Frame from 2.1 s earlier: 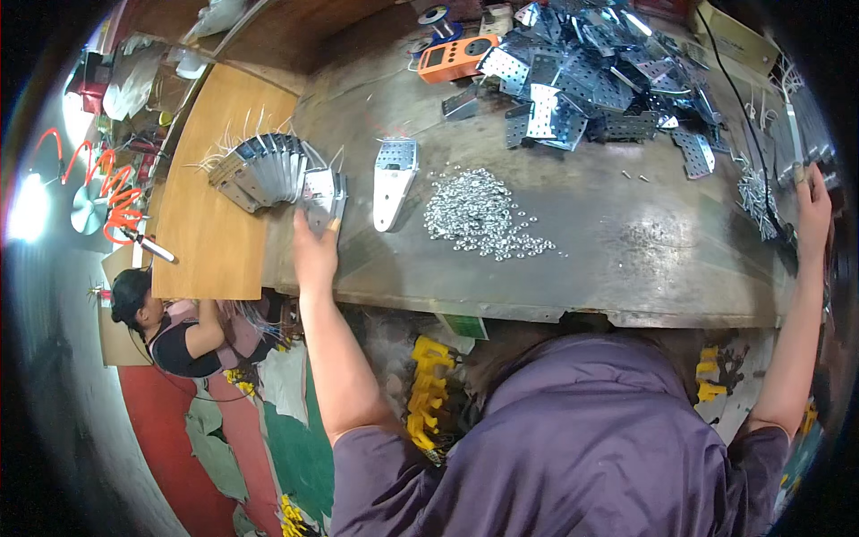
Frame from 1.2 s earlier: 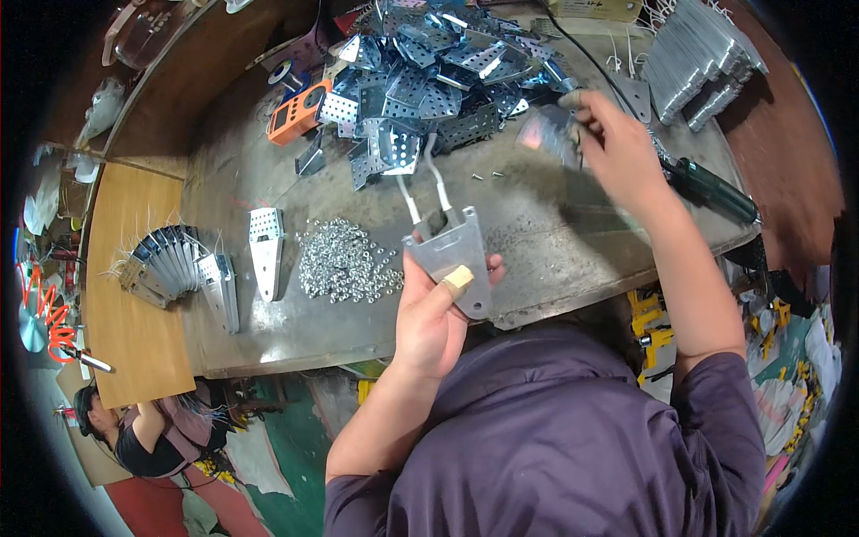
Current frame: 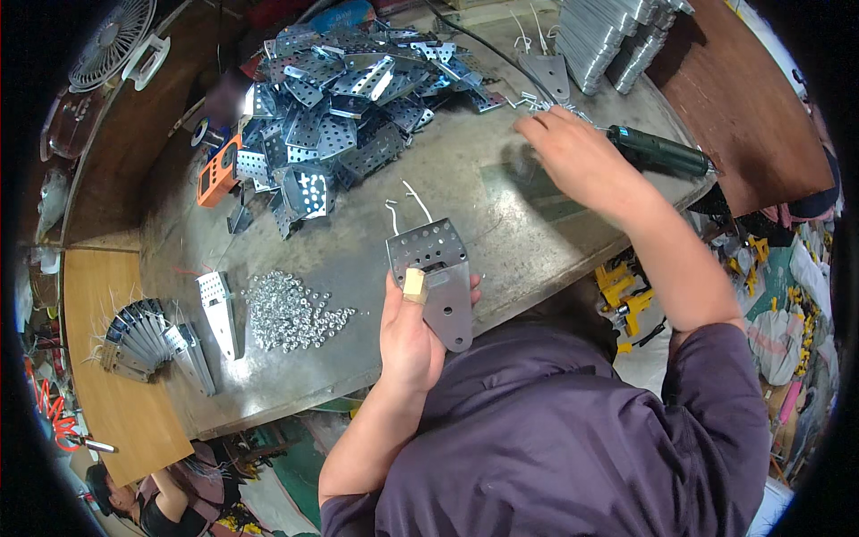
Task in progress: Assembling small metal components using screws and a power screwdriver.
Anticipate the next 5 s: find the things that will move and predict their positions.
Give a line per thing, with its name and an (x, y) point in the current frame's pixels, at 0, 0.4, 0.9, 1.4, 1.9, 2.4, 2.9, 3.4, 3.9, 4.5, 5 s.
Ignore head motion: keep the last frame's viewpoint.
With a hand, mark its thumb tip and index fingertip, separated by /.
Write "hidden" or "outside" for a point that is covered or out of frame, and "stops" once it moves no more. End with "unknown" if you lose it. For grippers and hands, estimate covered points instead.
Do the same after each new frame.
tapered metal plate with two white wires: (443, 289) (443, 288) (441, 287) (446, 288) (449, 298) (447, 291) (468, 202) (460, 216) (470, 209) (474, 214) (474, 216)
perforated metal bracket: (425, 250) (424, 247) (420, 246) (425, 245) (415, 244) (427, 246) (442, 168) (433, 175) (446, 166) stops
perforated metal bracket: (309, 191) (309, 191) (309, 191) (309, 191) (309, 191) (309, 191) (300, 188) (347, 212) (350, 214) (318, 240) (365, 282)
left hand: (414, 274)/(426, 254) (414, 272)/(426, 249) (413, 271)/(422, 250) (435, 275)/(441, 253) (442, 279)/(444, 253) (402, 273)/(446, 253) (296, 194)/(265, 176) (335, 245)/(311, 212) (350, 229)/(312, 205) (300, 233)/(277, 205) (332, 271)/(317, 243)
right hand: (547, 152)/(531, 131) (489, 260)/(467, 233) (524, 101)/(512, 84) (469, 221)/(451, 202) (441, 286)/(422, 276) (456, 261)/(454, 245) (485, 224)/(465, 168) (482, 246)/(460, 181) (493, 240)/(474, 177) stops

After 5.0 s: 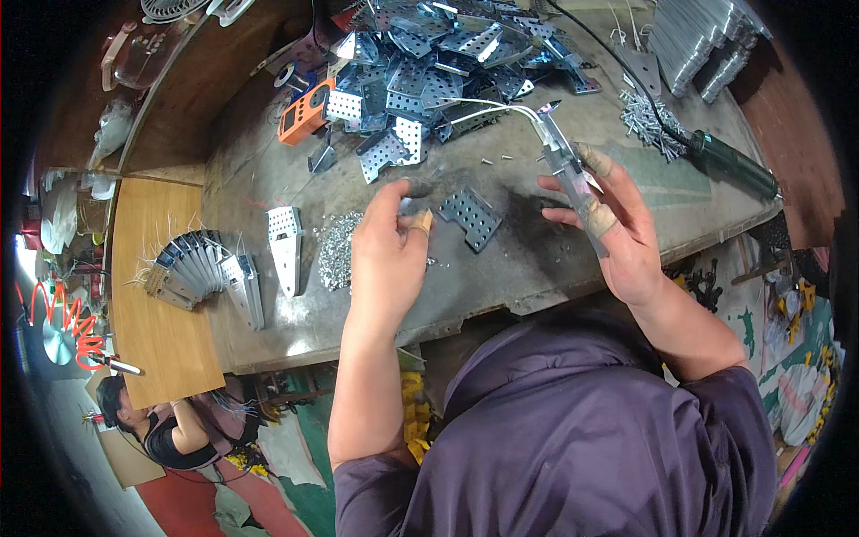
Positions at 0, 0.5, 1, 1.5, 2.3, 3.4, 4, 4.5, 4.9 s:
tapered metal plate with two white wires: (573, 185) (569, 200) (596, 183) (593, 195) (512, 246) (516, 286) stops
perforated metal bracket: (554, 137) (540, 138) (556, 129) (572, 134) (485, 212) (492, 246) (495, 248) stops
perforated metal bracket: (470, 217) (470, 217) (470, 217) (430, 196) (421, 194) stops
perforated metal bracket: hidden (491, 204) (550, 190) (544, 190) (466, 230) (478, 250) stops
green power screwdriver: (732, 164) (732, 164) (732, 164) (732, 164) (732, 164) (722, 156) (646, 187) (635, 193) (635, 196)
left hand: (417, 220)/(406, 190) (480, 258)/(448, 222) (560, 293)/(530, 219) (469, 218)/(410, 165) (477, 249)/(444, 200) (499, 270)/(462, 217) (502, 269)/(459, 218) (505, 270)/(460, 220) (414, 269)/(381, 244)
right hand: (591, 205)/(575, 149) (592, 183)/(564, 144) (623, 177)/(593, 140) (627, 187)/(603, 138) (537, 276)/(512, 235) (734, 176)/(740, 139) (688, 160)/(650, 152) (671, 157)/(642, 162) (670, 158)/(640, 162)

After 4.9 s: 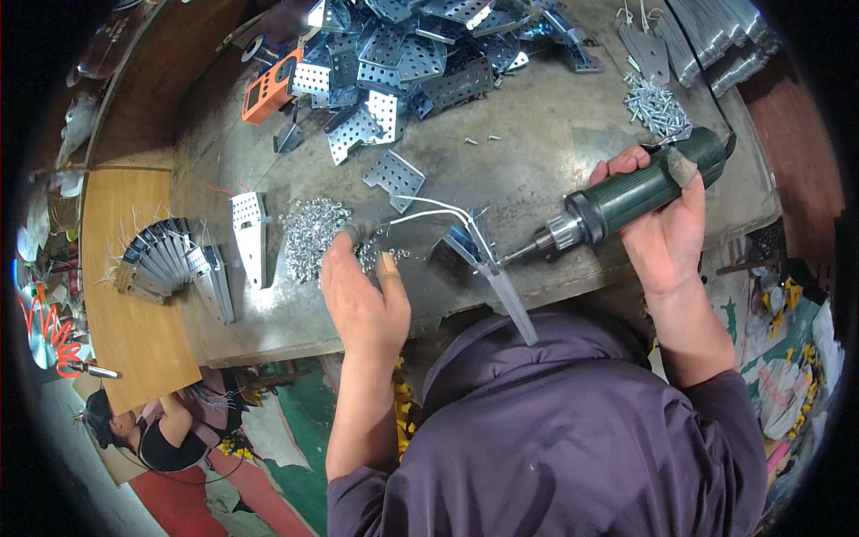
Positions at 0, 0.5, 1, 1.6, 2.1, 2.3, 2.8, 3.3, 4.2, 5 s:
tapered metal plate with two white wires: (503, 286) (506, 286) (505, 288) (506, 289) (506, 289) (506, 286) (507, 287) (505, 285) (515, 245) (517, 246)
perforated metal bracket: (483, 242) (484, 242) (485, 242) (486, 242) (485, 243) (485, 243) (488, 242) (510, 237) (540, 283) (539, 284)
perforated metal bracket: (464, 244) (463, 248) (461, 250) (463, 248) (468, 245) (468, 244) (471, 240) (488, 240) (529, 288) (530, 289)
green power screwdriver: (638, 191) (637, 193) (634, 193) (636, 192) (631, 190) (635, 192) (646, 197) (649, 200) (677, 204) (673, 201)
left hand: (389, 259)/(352, 233) (394, 260)/(376, 244) (395, 289)/(382, 259) (459, 291)/(434, 261) (465, 277)/(451, 243) (481, 282)/(465, 259) (495, 279)/(462, 252) (457, 199)/(459, 184) (551, 306)/(515, 259) (475, 293)/(489, 267)
right hand: (682, 156)/(648, 156) (681, 158)/(649, 155) (682, 157)/(650, 155) (678, 158)/(647, 153) (675, 157)/(646, 154) (682, 162)/(650, 158) (707, 179)/(673, 172) (692, 159)/(659, 157) (714, 175)/(688, 168) (711, 172)/(685, 165)

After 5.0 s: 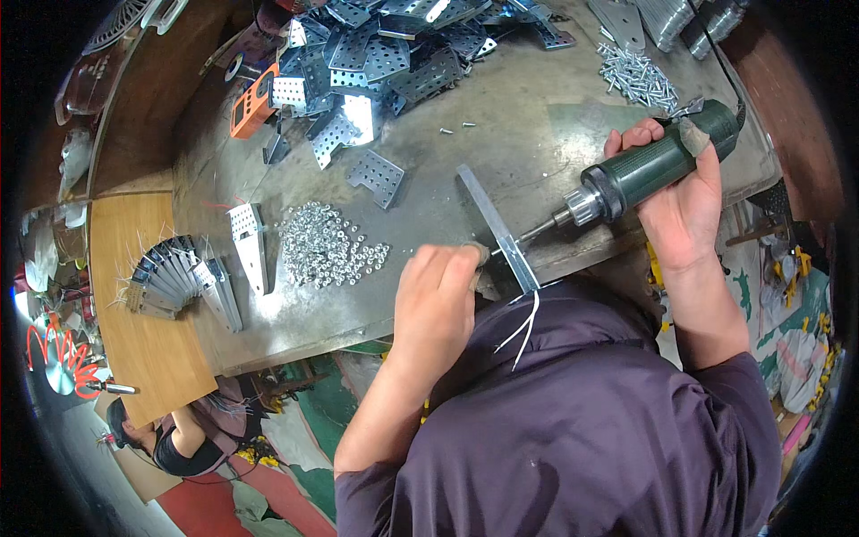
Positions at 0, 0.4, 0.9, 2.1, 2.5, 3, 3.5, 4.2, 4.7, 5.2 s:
tapered metal plate with two white wires: (499, 231) (499, 230) (495, 230) (495, 234) (500, 231) (364, 234) (202, 297) stops
tapered metal plate with two white wires: (619, 23) (619, 23) (619, 23) (619, 23) (619, 23) hidden hidden (611, 11) (406, 190) (420, 228)
perforated metal bracket: (526, 267) (525, 268) (523, 268) (523, 275) (527, 270) (333, 189) (190, 279) hidden hidden hidden
green power screwdriver: (652, 165) (650, 163) (642, 163) (646, 162) (651, 154) (716, 106) (722, 107) (739, 129) stops
left hand: (465, 282)/(473, 255) (486, 260)/(463, 239) (490, 262)/(459, 247) (492, 267)/(476, 253) (492, 261)/(476, 244) (352, 243)/(344, 198) (215, 299)/(182, 298) (233, 302)/(189, 308) (390, 191)/(390, 153) (417, 219)/(407, 176)
right hand: (694, 131)/(665, 128) (686, 127)/(658, 128) (682, 128)/(655, 131) (689, 126)/(658, 129) (705, 121)/(674, 125) (752, 145)/(747, 93) (730, 107)/(729, 70) (613, 26)/(637, 30) (494, 126)/(498, 101) (536, 96)/(520, 62)

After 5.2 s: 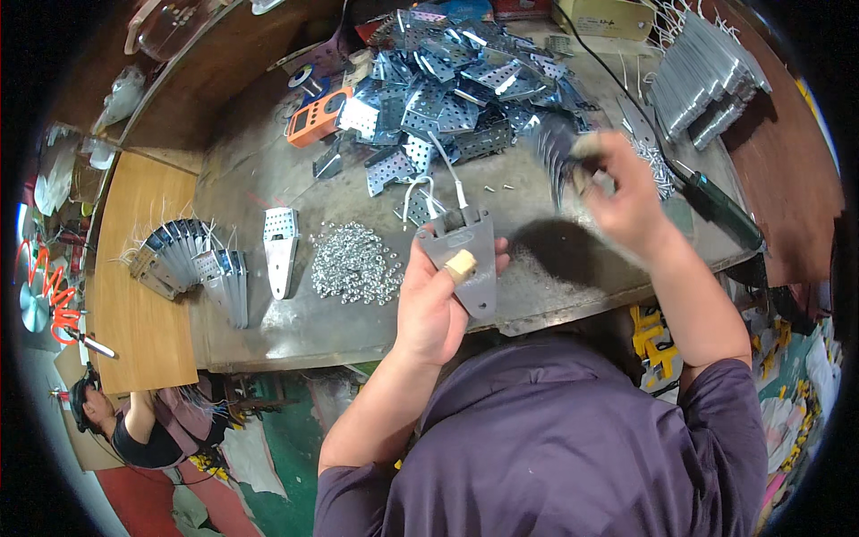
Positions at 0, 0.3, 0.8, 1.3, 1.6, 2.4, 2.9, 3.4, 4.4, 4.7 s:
tapered metal plate with two white wires: (467, 262) (512, 287) (507, 299) (509, 281) (518, 284) (510, 279) (517, 290) (551, 203) (521, 259) (511, 273)
perforated metal bracket: (553, 154) (502, 248) (504, 264) (505, 243) (511, 241) (502, 236) (500, 226) (538, 173) (499, 229) (488, 244)
perforated metal bracket: (388, 170) (388, 170) (388, 170) (388, 170) (388, 170) (388, 170) (388, 170) (388, 170) (471, 244) (463, 250)
left hand: (464, 255)/(458, 218) (510, 263)/(508, 232) (501, 276)/(507, 260) (496, 257)/(510, 244) (501, 257)/(519, 247) (499, 265)/(507, 245) (515, 270)/(515, 239) (440, 187)/(431, 159) (489, 276)/(456, 214) (492, 275)/(450, 222)
right hand: (572, 174)/(567, 146) (548, 240)/(527, 218) (607, 163)/(598, 126) (588, 238)/(587, 220) (565, 268)/(570, 251) (597, 203)/(596, 183) (509, 264)/(511, 246) (554, 235)/(552, 182) (543, 285)/(523, 239) (531, 297)/(509, 257)

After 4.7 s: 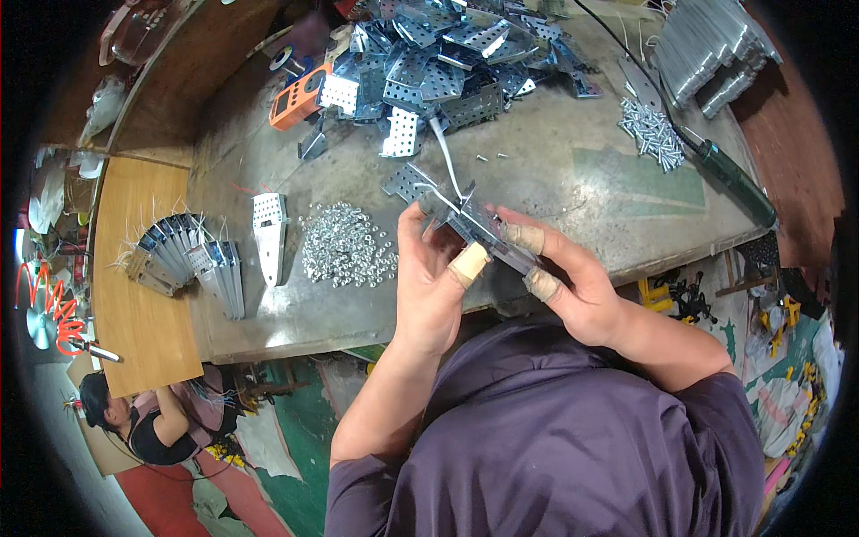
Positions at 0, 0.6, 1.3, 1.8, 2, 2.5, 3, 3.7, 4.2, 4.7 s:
tapered metal plate with two white wires: (506, 248) (504, 288) (497, 296) (500, 295) (497, 294) (499, 292) (499, 295) (501, 292) (503, 295) (492, 290)
perforated metal bracket: (479, 217) (485, 243) (473, 253) (478, 253) (475, 252) (479, 252) (479, 255) (479, 253) (477, 255) (508, 323)
perforated metal bracket: (454, 226) (464, 240) (456, 256) (465, 256) (464, 256) (468, 256) (467, 256) (466, 255) (461, 257) (489, 332)
green power screwdriver: (735, 183) (735, 183) (728, 184) (628, 196) (622, 199) (624, 201) (620, 203) (621, 204) (619, 204) (642, 205)
left hand: (484, 252)/(438, 196) (495, 268)/(451, 216) (482, 274)/(443, 226) (486, 274)/(445, 228) (484, 275)/(437, 227) (394, 255)/(378, 227) (453, 279)/(435, 272) (474, 292)/(462, 267) (479, 297)/(457, 263) (484, 342)/(462, 315)
right hand: (529, 274)/(504, 231) (519, 358)/(506, 259) (741, 199)/(713, 174) (671, 165)/(642, 169) (661, 169)/(631, 170) (662, 169)/(635, 170) (656, 169)/(629, 168) (665, 174)/(635, 173) (662, 171)/(630, 172) (688, 172)/(658, 171)

